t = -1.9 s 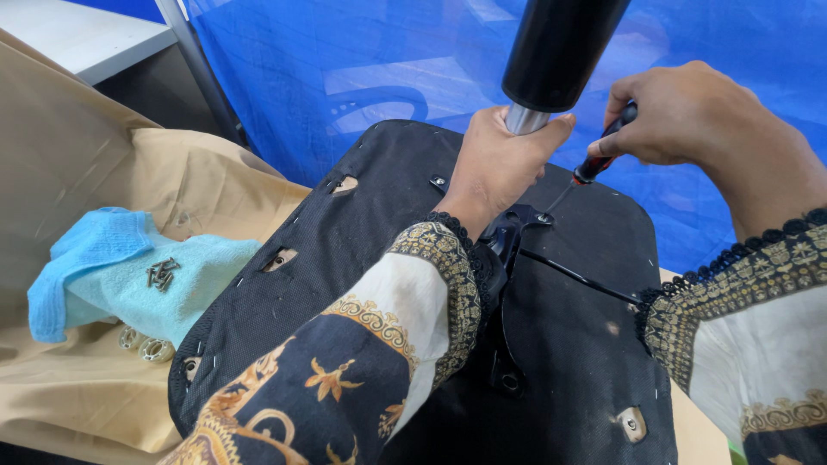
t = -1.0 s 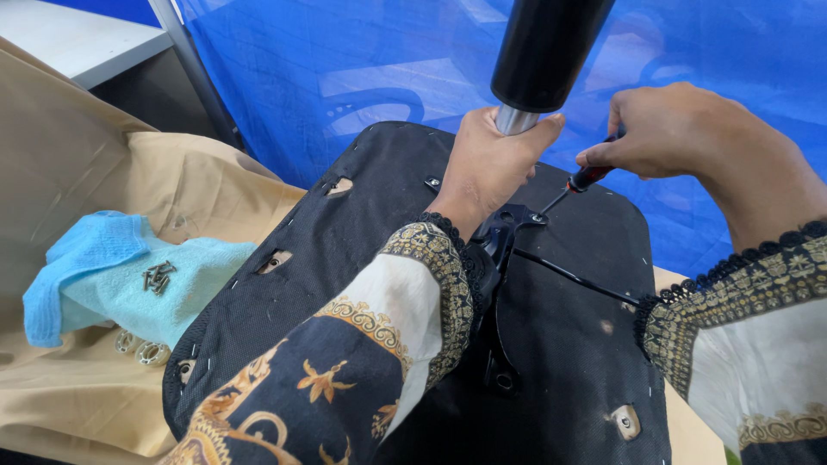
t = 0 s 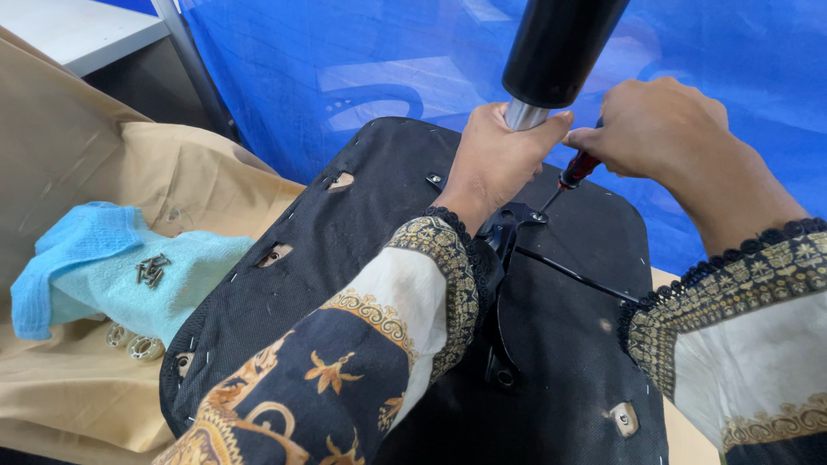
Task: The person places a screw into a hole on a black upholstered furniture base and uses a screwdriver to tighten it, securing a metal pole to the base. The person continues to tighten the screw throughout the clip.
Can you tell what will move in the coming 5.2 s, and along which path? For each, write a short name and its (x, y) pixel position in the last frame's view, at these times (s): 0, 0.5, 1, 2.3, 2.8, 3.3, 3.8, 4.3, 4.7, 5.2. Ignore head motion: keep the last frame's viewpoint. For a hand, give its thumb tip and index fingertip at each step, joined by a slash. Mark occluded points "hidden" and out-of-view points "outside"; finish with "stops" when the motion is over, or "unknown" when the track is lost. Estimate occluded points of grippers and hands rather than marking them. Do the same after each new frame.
red and black screwdriver: (578, 168) (579, 161) (607, 167) (611, 174) (610, 173) (608, 162) (600, 159) stops
right hand: (578, 148)/(617, 153) (582, 157)/(597, 129) (621, 162)/(640, 117) (639, 163)/(643, 145) (628, 145)/(656, 139) (620, 129)/(655, 146) (640, 134)/(628, 118) (624, 131)/(644, 134) (623, 146)/(626, 124) (625, 129)/(631, 107)

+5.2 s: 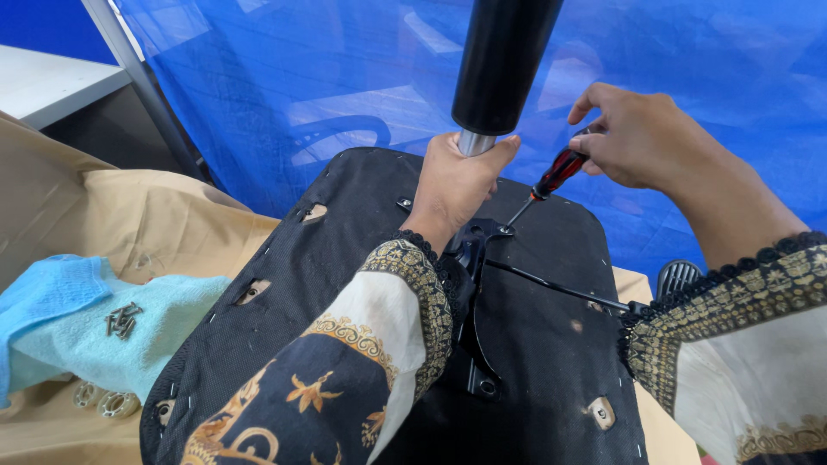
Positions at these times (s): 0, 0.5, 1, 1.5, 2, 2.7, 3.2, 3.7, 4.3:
red and black screwdriver: (554, 176) (555, 171) (554, 175) (556, 174) (559, 172) (560, 172) (568, 172) (571, 189) (566, 193)
right hand: (571, 142)/(575, 121) (578, 140)/(580, 133) (562, 143)/(592, 158) (562, 133)/(599, 163) (582, 138)/(594, 130) (600, 138)/(597, 124) (591, 139)/(615, 150) (601, 153)/(616, 156) (603, 166)/(614, 166)

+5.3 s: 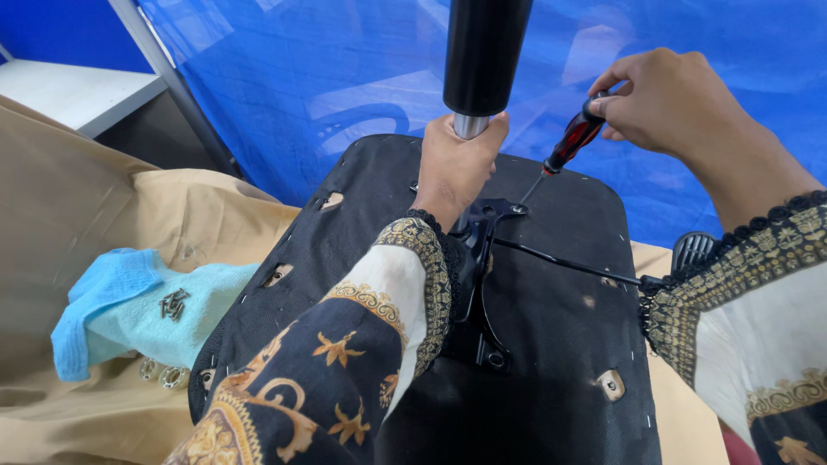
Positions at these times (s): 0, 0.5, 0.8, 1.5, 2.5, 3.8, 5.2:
red and black screwdriver: (569, 143) (560, 143) (566, 143) (552, 140) (549, 150) (568, 147) (556, 147)
right hand: (596, 107)/(596, 101) (564, 99)/(598, 114) (581, 101)/(591, 88) (582, 96)/(581, 85) (560, 117)/(568, 110) (586, 107)/(592, 97) (565, 107)/(591, 104)

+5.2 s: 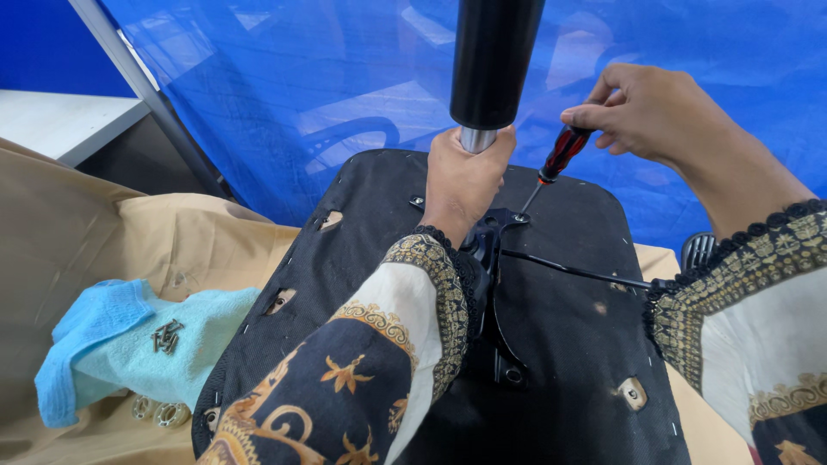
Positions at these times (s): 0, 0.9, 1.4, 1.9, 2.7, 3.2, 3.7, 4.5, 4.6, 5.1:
right hand: (568, 115)/(593, 112) (589, 111)/(573, 106) (577, 113)/(576, 109) (566, 114)/(585, 120) (582, 114)/(574, 108) (579, 110)/(591, 108) (592, 120)/(596, 107) (597, 144)/(585, 113) (599, 129)/(596, 107) (590, 128)/(596, 110)

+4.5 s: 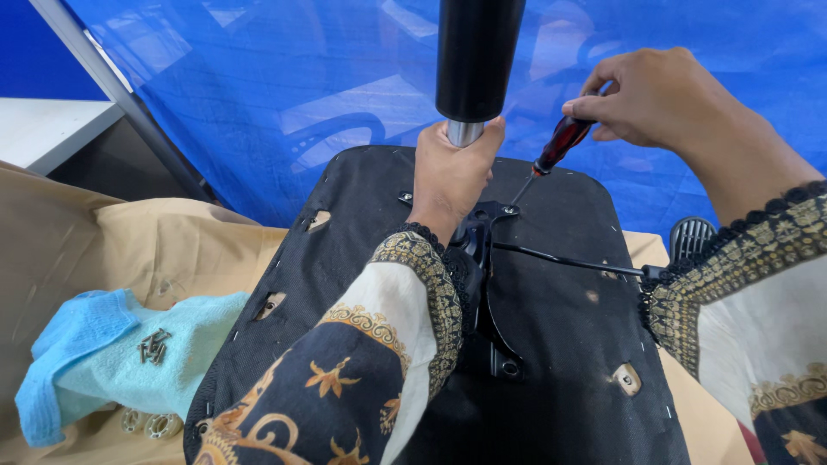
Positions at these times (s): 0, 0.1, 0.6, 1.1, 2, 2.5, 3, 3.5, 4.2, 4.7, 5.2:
red and black screwdriver: (557, 146) (558, 146) (563, 148) (558, 146) (546, 143) (551, 145) (538, 144) (544, 142) (548, 145) (544, 146) (541, 147)
right hand: (584, 135)/(572, 104) (586, 119)/(582, 97) (577, 119)/(582, 100) (569, 107)/(579, 95) (574, 109)/(553, 96) (560, 108)/(564, 91) (546, 113)/(557, 100) (569, 123)/(555, 89) (559, 106)/(580, 113) (578, 108)/(565, 93) (547, 114)/(589, 130)

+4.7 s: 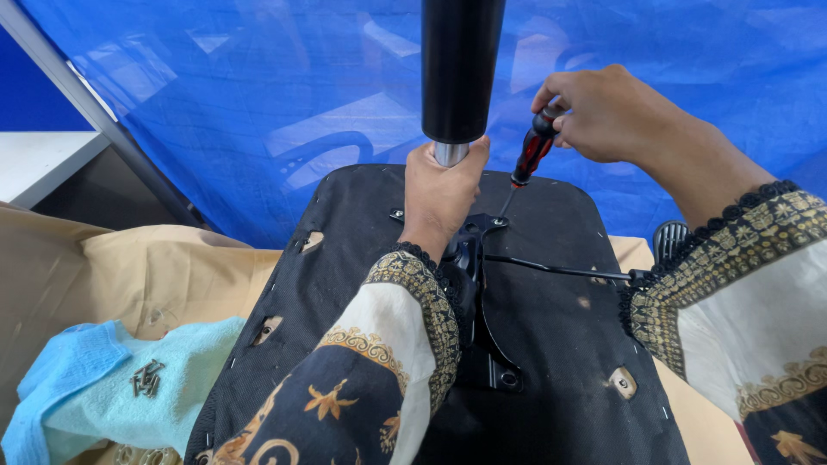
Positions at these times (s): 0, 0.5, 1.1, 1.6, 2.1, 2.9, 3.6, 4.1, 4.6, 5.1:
right hand: (559, 122)/(545, 108) (530, 129)/(570, 143) (551, 132)/(536, 114) (532, 135)/(551, 133) (534, 135)/(555, 126) (535, 125)/(549, 125) (552, 129)/(571, 135) (556, 127)/(554, 114) (548, 128)/(547, 114) (541, 125)/(566, 126)

